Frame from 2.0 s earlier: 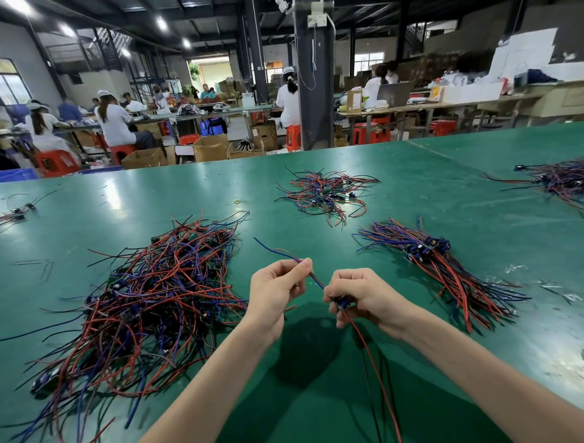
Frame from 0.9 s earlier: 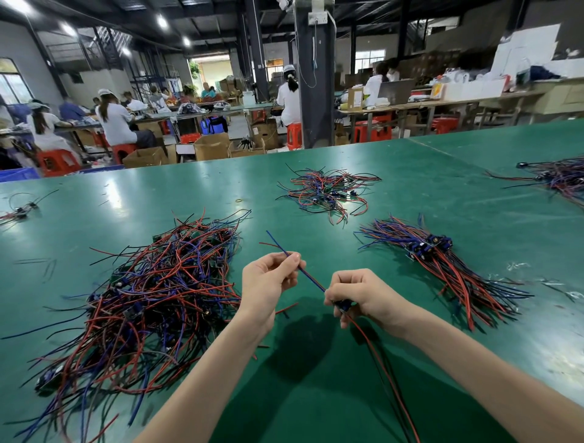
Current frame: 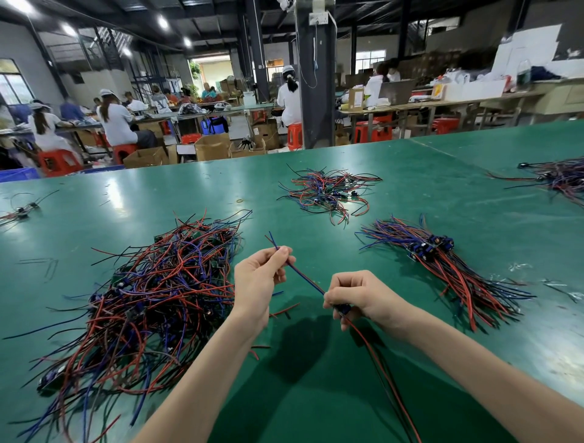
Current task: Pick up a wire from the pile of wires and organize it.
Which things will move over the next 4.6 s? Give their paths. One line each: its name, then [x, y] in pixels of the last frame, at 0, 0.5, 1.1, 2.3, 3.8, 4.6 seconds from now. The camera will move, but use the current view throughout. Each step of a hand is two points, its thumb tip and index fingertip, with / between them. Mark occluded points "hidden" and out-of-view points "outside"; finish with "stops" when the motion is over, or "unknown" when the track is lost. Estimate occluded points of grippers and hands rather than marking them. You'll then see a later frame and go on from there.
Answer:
small circuit board with red, blue and black wires: [342, 308] [340, 308] [342, 310] [341, 314] [341, 308] [324, 281]
left hand: [286, 249]/[291, 253] [275, 247]/[281, 246] [271, 242]/[276, 249] [270, 239]/[269, 253] [265, 240]/[271, 240] [310, 264]/[313, 265]
right hand: [322, 303]/[334, 307] [322, 303]/[332, 307] [323, 304]/[334, 308] [324, 307]/[331, 312] [322, 302]/[326, 309] [323, 294]/[315, 273]

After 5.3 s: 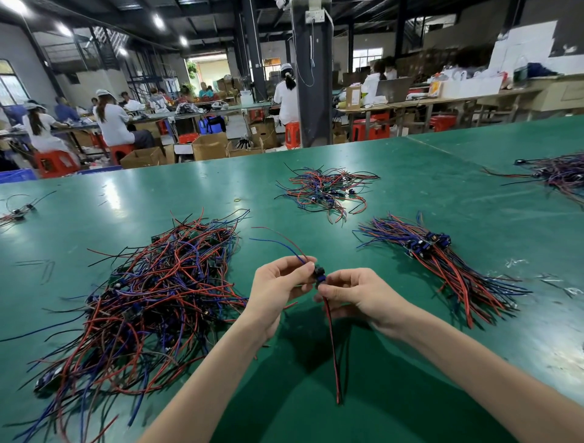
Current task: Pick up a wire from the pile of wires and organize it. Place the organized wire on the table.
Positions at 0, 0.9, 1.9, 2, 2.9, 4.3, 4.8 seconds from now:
small circuit board with red, blue and black wires: [319, 275] [292, 252] [274, 250] [292, 257] [381, 214] [419, 164] [442, 234]
left hand: [313, 267]/[316, 262] [287, 248]/[292, 245] [270, 245]/[277, 245] [288, 252]/[296, 253] [280, 246]/[283, 244] [285, 258]/[294, 250] [283, 257]/[293, 248]
right hand: [316, 293]/[315, 289] [315, 298]/[318, 302] [318, 297]/[321, 315] [312, 287]/[315, 309] [374, 225]/[370, 238] [424, 173]/[414, 171] [455, 239]/[454, 245]

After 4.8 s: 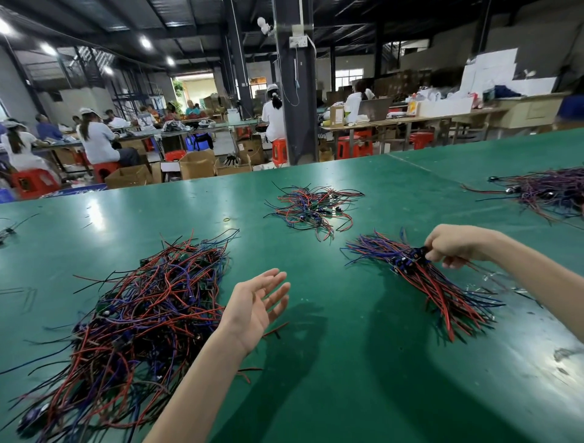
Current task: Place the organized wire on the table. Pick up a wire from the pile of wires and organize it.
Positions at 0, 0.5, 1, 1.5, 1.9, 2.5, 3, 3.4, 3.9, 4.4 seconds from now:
small circuit board with red, blue and black wires: [423, 251] [411, 261] hidden hidden hidden hidden hidden hidden hidden hidden
small circuit board with a curved red wire: hidden hidden hidden hidden [173, 286] [184, 292] [257, 269] [327, 232] stops
small green circuit board with red and blue wires: hidden hidden hidden hidden hidden hidden hidden [246, 283] [270, 267] [310, 275]
left hand: [274, 279]/[283, 270] [289, 286]/[294, 278] [300, 302]/[306, 297] [155, 295]/[158, 288] [170, 289]/[174, 284] [173, 300]/[191, 302] [273, 269]/[269, 268] [250, 260]/[236, 270] [265, 273]/[265, 282] [301, 288]/[307, 291]
right hand: [436, 255]/[435, 262] [392, 263]/[412, 253] [327, 296]/[336, 263] [326, 297]/[331, 277] [326, 297]/[331, 279] [327, 297]/[330, 279] [327, 297]/[330, 279] [328, 296]/[330, 279] [328, 296]/[330, 278] [312, 296]/[306, 288]

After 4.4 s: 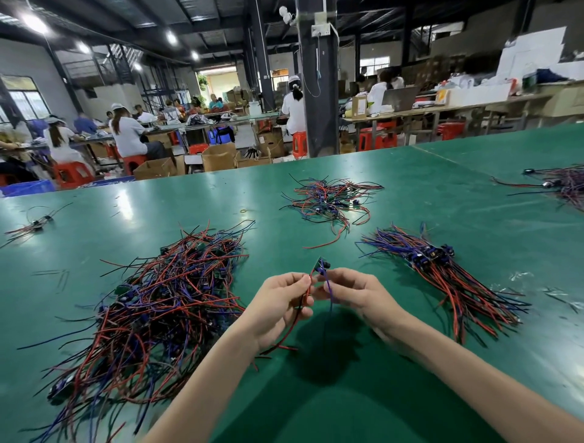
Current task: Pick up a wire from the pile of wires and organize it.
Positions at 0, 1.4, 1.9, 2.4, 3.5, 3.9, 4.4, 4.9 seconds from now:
small green circuit board with red and blue wires: [321, 267] [345, 226] stops
small circuit board with red, blue and black wires: hidden [207, 268] [213, 241] [235, 217] [315, 295] stops
left hand: [310, 279]/[316, 283] [310, 305]/[311, 306] unknown
right hand: [321, 288]/[316, 279] [205, 274]/[201, 264] [219, 233]/[213, 232] [269, 220]/[262, 218] [317, 301]/[315, 303] [315, 308]/[312, 305] [310, 311]/[308, 309] [313, 304]/[309, 303]

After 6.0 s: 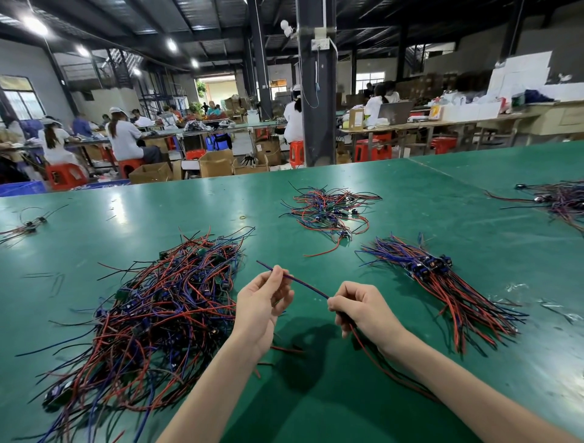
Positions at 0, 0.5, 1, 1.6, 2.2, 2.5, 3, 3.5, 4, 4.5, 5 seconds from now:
small circuit board with red, blue and black wires: [341, 311] [340, 312] [340, 314] [342, 315] [342, 317] [345, 314] [344, 315] [339, 322] [338, 323] [337, 330] [334, 336]
left hand: [281, 269]/[287, 275] [279, 270]/[284, 271] [275, 270]/[279, 274] [267, 268]/[273, 274] [269, 264]/[278, 268] [274, 265]/[284, 269] [267, 264]/[274, 266] [264, 265]/[268, 272] [264, 265]/[272, 268] [261, 267]/[264, 274] [261, 264]/[267, 272]
right hand: [329, 304]/[336, 311] [328, 306]/[335, 312] [326, 307]/[335, 315] [328, 309]/[337, 317] [327, 308]/[337, 316] [332, 306]/[340, 313] [330, 306]/[341, 313] [323, 316]/[336, 321] [322, 314]/[334, 320] [319, 322]/[333, 326] [315, 328]/[327, 336]

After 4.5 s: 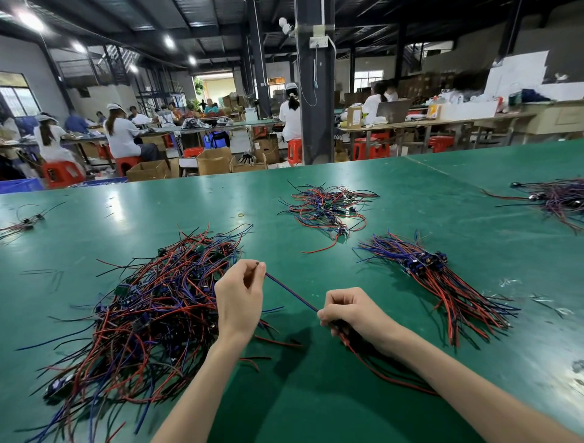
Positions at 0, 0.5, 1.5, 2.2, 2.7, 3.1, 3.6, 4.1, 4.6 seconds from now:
small circuit board with red, blue and black wires: [335, 325] [332, 330] [330, 321] [331, 308] [328, 291] [331, 279] [332, 280] [334, 283] [342, 274]
left hand: [260, 263]/[263, 270] [260, 261]/[266, 268] [287, 270]/[289, 269] [297, 277]/[304, 278] [329, 302]/[334, 305] [330, 303]/[337, 302] [330, 307]/[338, 305] [326, 311]/[333, 309] [342, 310]/[348, 300]
right hand: [316, 317]/[330, 321] [313, 323]/[325, 330] [315, 311]/[322, 318] [316, 298]/[319, 305] [321, 280]/[321, 295] [324, 288]/[318, 285] [327, 288]/[319, 286] [320, 299]/[323, 287] [332, 289]/[328, 282]

